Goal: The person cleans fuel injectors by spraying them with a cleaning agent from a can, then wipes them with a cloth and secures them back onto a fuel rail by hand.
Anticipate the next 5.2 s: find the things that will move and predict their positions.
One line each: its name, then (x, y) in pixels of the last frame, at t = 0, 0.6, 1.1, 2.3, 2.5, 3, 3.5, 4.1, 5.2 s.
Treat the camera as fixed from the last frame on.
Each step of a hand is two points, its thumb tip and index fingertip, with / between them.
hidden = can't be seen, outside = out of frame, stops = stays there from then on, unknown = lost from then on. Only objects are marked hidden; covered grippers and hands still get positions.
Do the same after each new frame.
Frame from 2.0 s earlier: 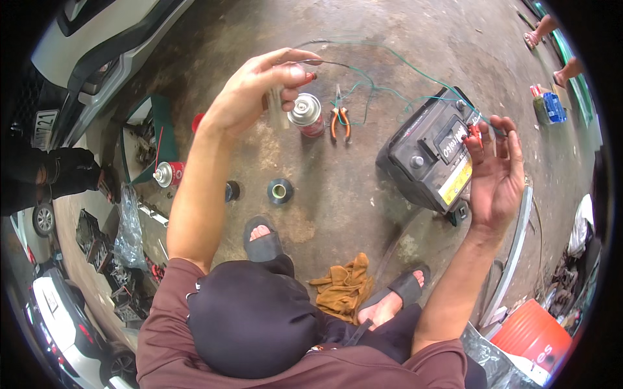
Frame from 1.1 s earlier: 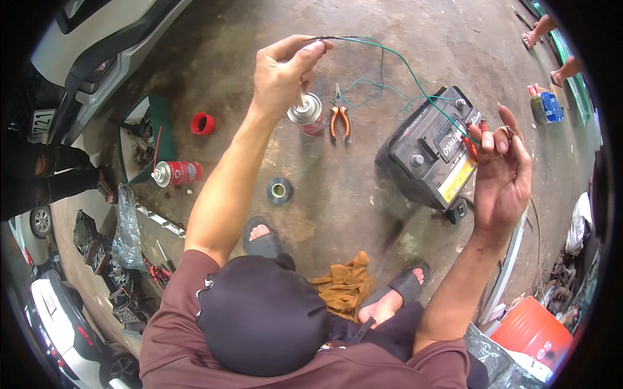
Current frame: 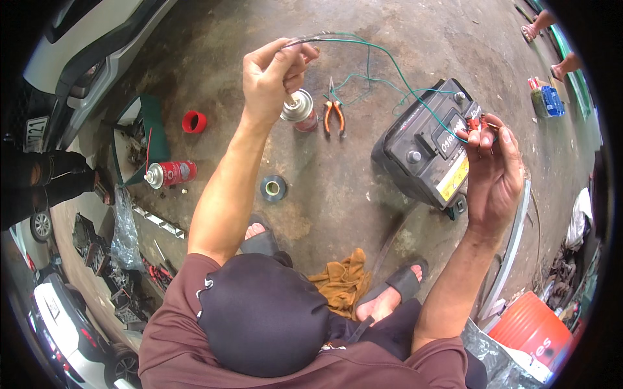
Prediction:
translucent plastic adapter tube: (289, 99) (288, 96) (288, 96) (288, 85) (285, 87) (276, 81) (282, 93) (290, 99) (293, 98)
green test wires: (383, 50) (381, 49) (378, 47) (379, 34) (373, 30) (366, 35) (368, 43) (373, 48) (377, 63)
left hand: (297, 41)/(315, 51) (296, 60)/(307, 44) (307, 58)/(303, 71) (267, 68)/(296, 52) (269, 69)/(298, 50) (293, 72)/(297, 52) (286, 67)/(314, 55) (295, 46)/(308, 43) (284, 35)/(275, 74)
right hand: (507, 134)/(489, 112) (496, 131)/(483, 112) (495, 131)/(479, 112) (479, 124)/(471, 112) (459, 120)/(454, 108) (450, 120)/(444, 108) (456, 124)/(447, 112) stops

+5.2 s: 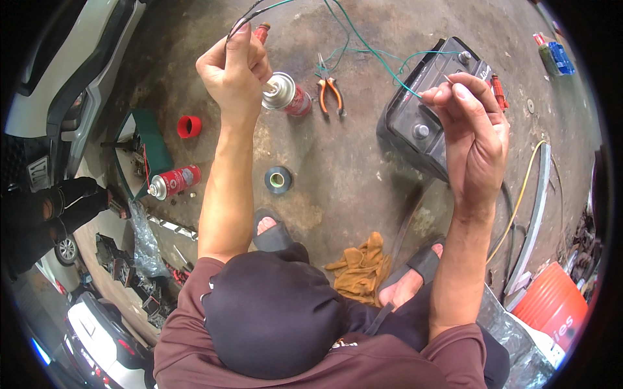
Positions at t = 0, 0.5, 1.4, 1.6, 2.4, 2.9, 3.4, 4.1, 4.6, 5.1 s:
green test wires: (352, 29) (379, 34) (349, 48) (351, 45) (354, 48) (351, 43) (353, 54) (355, 50) (351, 41) (347, 49)
left hand: (240, 23)/(242, 67) (247, 24)/(249, 66) (249, 34)/(268, 53) (249, 31)/(265, 58) (255, 33)/(264, 68) unknown
right hand: (466, 92)/(454, 76) (476, 80)/(465, 64) (431, 146)/(425, 132) (431, 146)/(426, 131) (429, 144)/(427, 132) (429, 149)/(427, 134) (426, 148)/(422, 135) stops

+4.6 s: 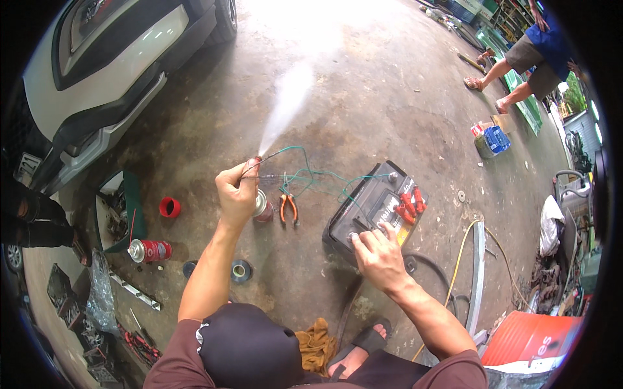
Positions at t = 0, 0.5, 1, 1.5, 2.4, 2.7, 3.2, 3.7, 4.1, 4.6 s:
red fuel injector: (256, 162) (256, 162) (257, 164) (250, 163) (256, 159) (258, 154) (262, 159) (259, 164) (260, 169) (249, 176)
green test wires: (311, 173) (316, 176) (322, 172) (308, 173) (312, 175) (315, 176) (319, 175) (322, 176) (322, 171) (327, 157)
left hand: (253, 162)/(253, 186) (254, 163)/(253, 185) (257, 163)/(256, 184) (246, 161)/(251, 181) (253, 159)/(255, 183) (255, 152)/(256, 178) (260, 160)/(256, 185) (257, 164)/(255, 188) (260, 166)/(257, 189) (257, 180)/(258, 192)
right hand: (359, 248)/(356, 237) (359, 247)/(354, 236) (363, 246)/(357, 236) (357, 245)/(352, 237) (357, 244)/(356, 236) (359, 246)/(358, 238) (359, 245)/(358, 237) (360, 245)/(357, 237) (308, 283)/(310, 275) (246, 213)/(255, 198)

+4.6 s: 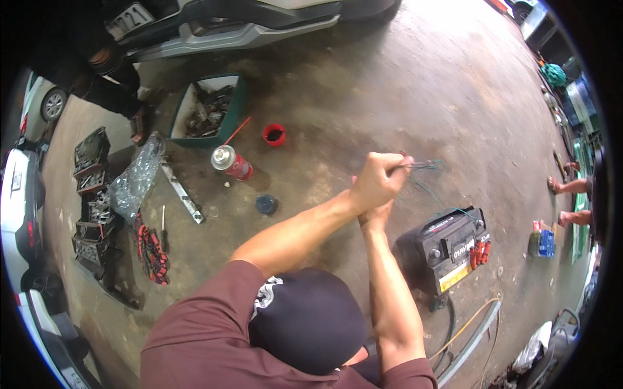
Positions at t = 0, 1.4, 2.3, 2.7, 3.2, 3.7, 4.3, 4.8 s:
red fuel injector: (402, 156) (364, 269) (409, 310) (427, 327) (393, 261) (416, 268) (469, 237) (497, 284)
translucent plastic adapter tube: hidden (344, 259) hidden hidden (358, 248) stops
green test wires: (428, 173) (411, 210) stops
metal fuel rail: (182, 193) (182, 193) (182, 193) (182, 193) (182, 193) (181, 199) (320, 165) (411, 256)
left hand: (408, 163)/(400, 173) (366, 279)/(373, 254) (388, 290)/(374, 291) (371, 261)/(359, 257) (190, 192)/(188, 197) (185, 190)/(178, 200) (287, 196)/(295, 178) (413, 282)/(413, 281)
right hand: (357, 182)/(370, 173) (371, 291)/(372, 269) (372, 312)/(371, 325) (432, 335)/(431, 340) (384, 266)/(392, 266) (409, 272)/(412, 273) (470, 250)/(464, 244) (501, 295)/(492, 290)

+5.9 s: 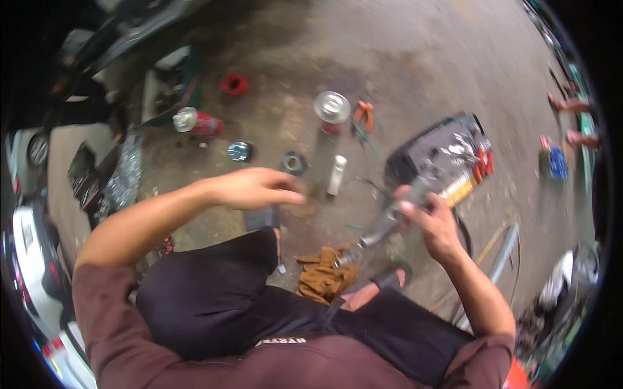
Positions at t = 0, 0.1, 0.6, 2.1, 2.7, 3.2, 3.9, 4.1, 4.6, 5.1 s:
red fuel injector: (401, 194) (421, 186) (474, 162) (462, 179) stops
metal fuel rail: (401, 212) (383, 206) (326, 173) (265, 183) (265, 183) (265, 183) (270, 207) (390, 223) (520, 234) (514, 229)
red spray can with straw: (198, 123) (198, 123) (198, 123) (197, 127) (189, 129) (177, 170) (87, 143) (176, 63) (491, 245) (491, 239)
left hand: (301, 198)/(297, 195) (264, 204)/(267, 199) (319, 202)/(315, 196) (187, 123)/(177, 124) (181, 128)/(172, 115) (140, 155)/(151, 146) (279, 141)/(283, 132) (313, 56)/(319, 48) (505, 261)/(531, 238) (502, 252)/(523, 235)
right hand: (402, 206)/(397, 198) (374, 212)/(372, 208) (446, 180)/(452, 169) (246, 158)/(246, 145) (185, 143)/(194, 103) (242, 192)/(248, 155) (292, 221)/(285, 205) (477, 219)/(472, 203) (515, 234)/(515, 231) (507, 227)/(507, 224)

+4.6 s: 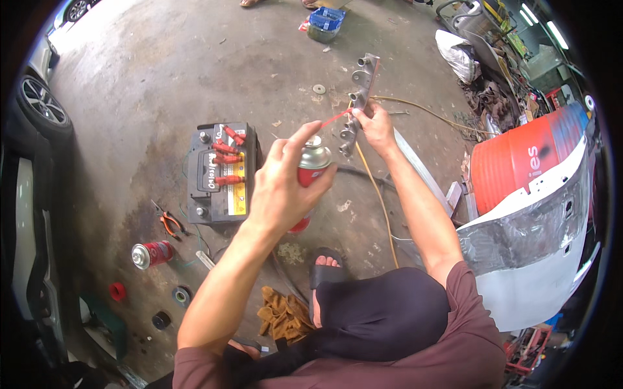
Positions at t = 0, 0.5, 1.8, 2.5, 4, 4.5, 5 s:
metal fuel rail: (359, 105) (353, 109) (349, 107) (347, 103) (327, 123) (331, 127) (341, 131)
red spray can with straw: (308, 177) (326, 158) (320, 142) (321, 140) (293, 132) stops
left hand: (329, 170)/(313, 124) (341, 154)/(332, 119) (337, 143)/(329, 110) (336, 146)/(333, 112) (308, 135)/(300, 105) (310, 137)/(302, 107) (307, 136)/(294, 105)
right hand: (356, 112)/(355, 109) (346, 118)/(345, 116) (342, 118)/(346, 118) (339, 117)/(345, 117) (342, 138)/(340, 137) (342, 139)/(341, 139) (342, 133)/(343, 129)

